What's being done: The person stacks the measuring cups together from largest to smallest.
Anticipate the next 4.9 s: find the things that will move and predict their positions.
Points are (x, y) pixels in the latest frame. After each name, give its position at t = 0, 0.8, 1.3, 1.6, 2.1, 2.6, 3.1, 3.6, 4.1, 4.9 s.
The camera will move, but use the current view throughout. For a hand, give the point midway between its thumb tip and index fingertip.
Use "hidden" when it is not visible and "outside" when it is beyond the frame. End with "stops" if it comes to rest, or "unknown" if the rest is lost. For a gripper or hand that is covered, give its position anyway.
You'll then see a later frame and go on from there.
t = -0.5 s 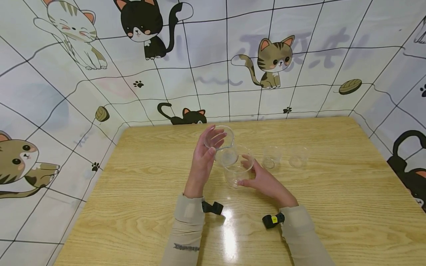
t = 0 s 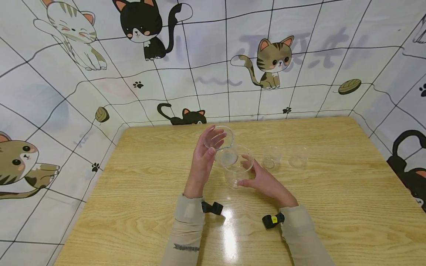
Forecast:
second-largest clear plastic measuring cup: hidden hidden (222, 146) (223, 147) (225, 148) (226, 149) (228, 150) (231, 151) stops

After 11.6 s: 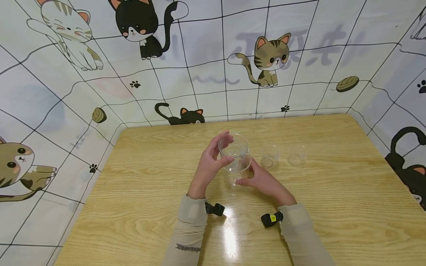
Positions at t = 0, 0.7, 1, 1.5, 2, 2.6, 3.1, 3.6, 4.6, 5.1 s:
left hand: (233, 145) (234, 145) (235, 145) (234, 145) (235, 146) (236, 146) (236, 147) (237, 148) (238, 151) (238, 152)

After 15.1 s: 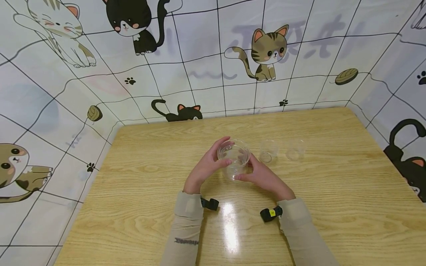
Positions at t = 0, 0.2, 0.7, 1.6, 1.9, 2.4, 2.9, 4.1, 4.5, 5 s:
right hand: (241, 163) (241, 163) (241, 162) (242, 162) (241, 163) (240, 163) (242, 163) (250, 157) (254, 150) (267, 142)

